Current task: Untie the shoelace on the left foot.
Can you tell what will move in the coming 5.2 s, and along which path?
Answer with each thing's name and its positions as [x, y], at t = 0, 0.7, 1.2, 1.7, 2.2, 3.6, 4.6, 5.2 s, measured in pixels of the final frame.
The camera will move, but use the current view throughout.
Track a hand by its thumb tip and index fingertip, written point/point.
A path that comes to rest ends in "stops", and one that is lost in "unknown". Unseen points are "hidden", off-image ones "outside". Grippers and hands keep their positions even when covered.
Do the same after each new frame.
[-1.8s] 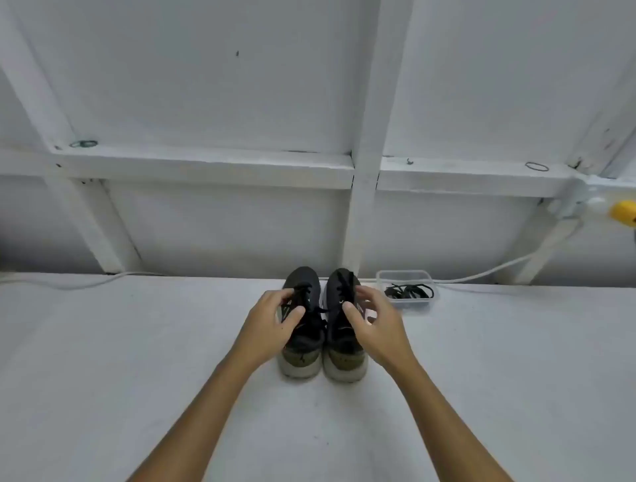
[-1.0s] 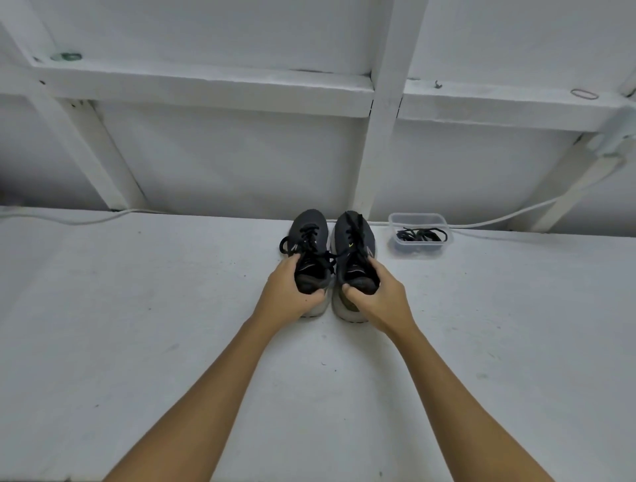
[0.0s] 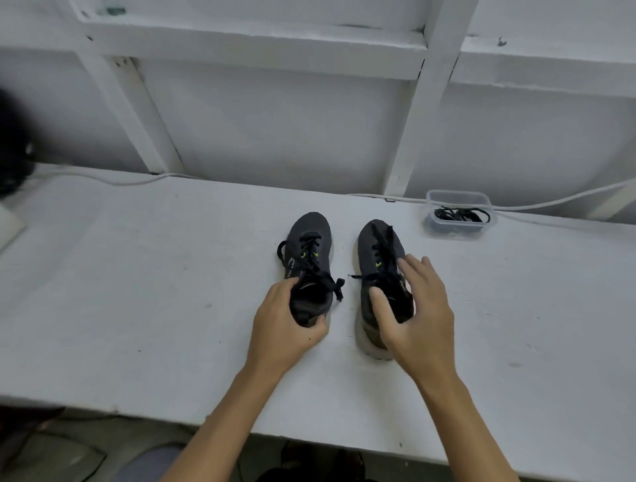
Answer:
dark gray sneaker: [309, 272] [299, 274] [299, 273] [297, 270] [296, 266] [292, 260] [298, 258] [298, 258]
black shoelace: [309, 263] [293, 256] [292, 248] [297, 247] [290, 243] [267, 235] [291, 241] [289, 236]
left hand: [322, 318]/[301, 280] [283, 268]/[283, 263] [278, 245]/[284, 226] [292, 259]/[302, 250] [284, 238]/[287, 237] [210, 206]/[213, 205] [300, 254]/[302, 252] [270, 224]/[269, 220]
right hand: [374, 293]/[398, 262] [315, 262]/[311, 255] [318, 263]/[306, 264] [315, 262]/[302, 263] [288, 278]/[304, 272] [292, 279]/[301, 272] [312, 254]/[309, 255] [310, 248]/[300, 244]

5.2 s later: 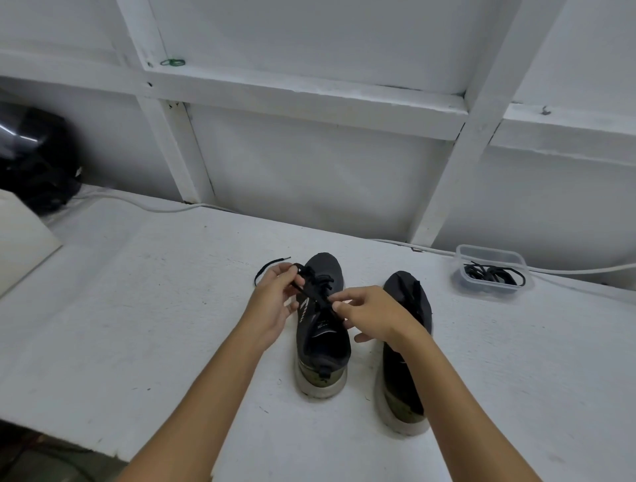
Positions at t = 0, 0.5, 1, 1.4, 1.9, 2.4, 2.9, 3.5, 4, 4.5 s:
dark gray sneaker: [322, 323] [322, 323] [322, 323] [322, 323] [322, 323] [322, 323] [322, 323] [322, 323] [322, 323] [322, 305]
black shoelace: [315, 290] [312, 295] [321, 299] [321, 298] [323, 292] [324, 290] [330, 282] [330, 292] [328, 293] [317, 282]
left hand: [295, 270]/[295, 267] [300, 291]/[303, 272] [316, 318]/[315, 291] [323, 312]/[304, 299] [320, 296]/[316, 298] [303, 285]/[298, 289] [278, 250]/[289, 257] [276, 270]/[278, 272] [325, 310]/[327, 314] [321, 299]/[325, 306]
right hand: [334, 299]/[324, 294] [323, 303]/[320, 302] [342, 317]/[347, 307] [335, 311]/[338, 303] [338, 299]/[339, 304] [363, 300]/[361, 298] [371, 282]/[359, 294] [405, 263]/[401, 250] [345, 318]/[358, 334] [320, 311]/[332, 315]

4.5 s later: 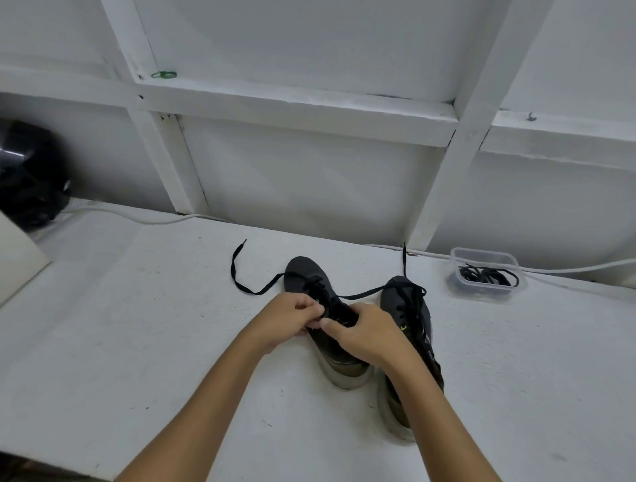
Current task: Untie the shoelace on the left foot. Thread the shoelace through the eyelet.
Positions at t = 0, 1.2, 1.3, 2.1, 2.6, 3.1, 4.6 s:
dark gray sneaker: [327, 316] [317, 310] [317, 309] [315, 309] [316, 309] [319, 309] [321, 309]
left hand: [321, 307]/[326, 314] [304, 288]/[307, 284] [304, 296]/[304, 293] [307, 298]/[309, 304] [320, 318]/[319, 308] [290, 287]/[296, 293] [274, 283]/[279, 285]
right hand: [321, 320]/[332, 323] [313, 322]/[334, 311] stops

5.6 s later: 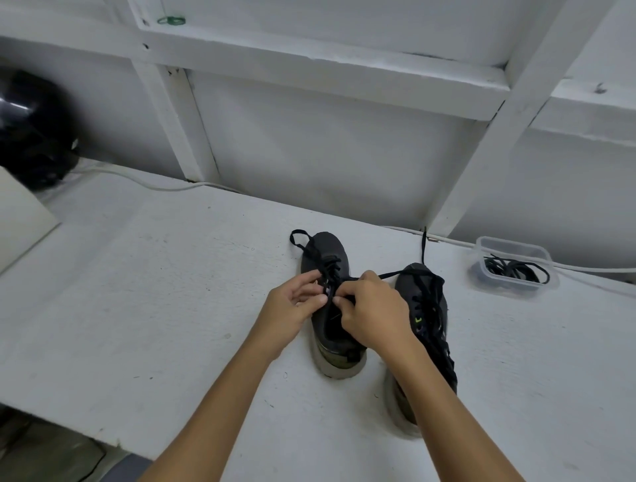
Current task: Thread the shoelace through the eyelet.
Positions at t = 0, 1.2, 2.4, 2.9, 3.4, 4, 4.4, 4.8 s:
left hand: [326, 295]/[320, 269] [338, 330]/[328, 290] [339, 322]/[325, 285] stops
right hand: [335, 293]/[332, 293] [330, 296]/[324, 303] [338, 282]/[343, 295] [343, 280]/[356, 301] [344, 281]/[346, 302] [330, 292]/[332, 305] [333, 289]/[333, 302] [345, 278]/[343, 290]

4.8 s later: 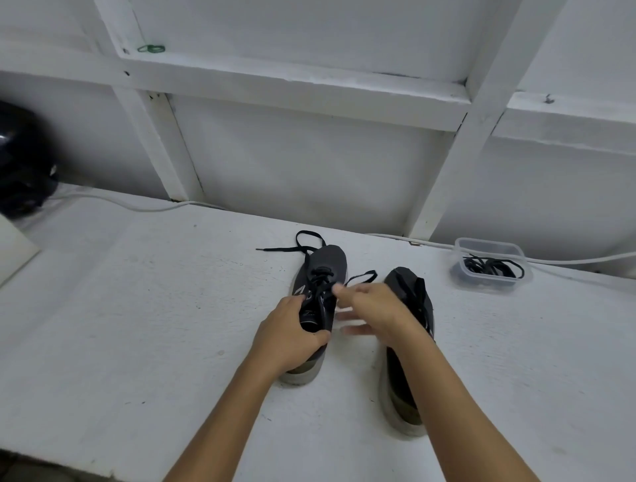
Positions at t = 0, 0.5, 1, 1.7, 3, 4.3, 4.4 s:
black shoelace: [324, 279] [326, 280] [326, 281] [326, 279] [307, 281] stops
left hand: [330, 328]/[312, 296] [330, 328]/[310, 294] [326, 319]/[317, 293] [316, 295]/[318, 302] [313, 301]/[316, 300] [284, 276]/[286, 282] [299, 284]/[297, 290]
right hand: [333, 286]/[333, 297] [354, 274]/[352, 284] [333, 296]/[333, 306] [329, 303]/[327, 313] [310, 325]/[321, 301] [310, 313]/[326, 306] [312, 312]/[327, 309]

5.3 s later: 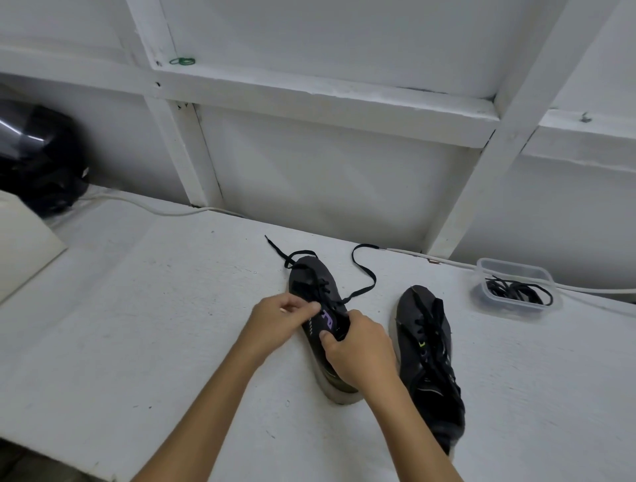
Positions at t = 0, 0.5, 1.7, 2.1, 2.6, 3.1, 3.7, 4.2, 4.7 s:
black shoelace: [319, 291] [311, 288] [308, 282] [306, 280] [305, 276] stops
left hand: [316, 303]/[311, 309] [272, 281]/[275, 292] [314, 310]/[313, 309] [296, 296]/[299, 299] [300, 295]/[301, 299] [316, 306]/[321, 298] [316, 308]/[321, 301] [313, 304]/[319, 305] [317, 306]/[319, 306]
right hand: [323, 325]/[339, 323] [323, 325]/[340, 323] [325, 325]/[342, 322] [321, 322]/[340, 322] [326, 309]/[319, 301] [331, 311]/[328, 306] [327, 306]/[329, 297] [330, 310]/[328, 304] [327, 315]/[329, 307]

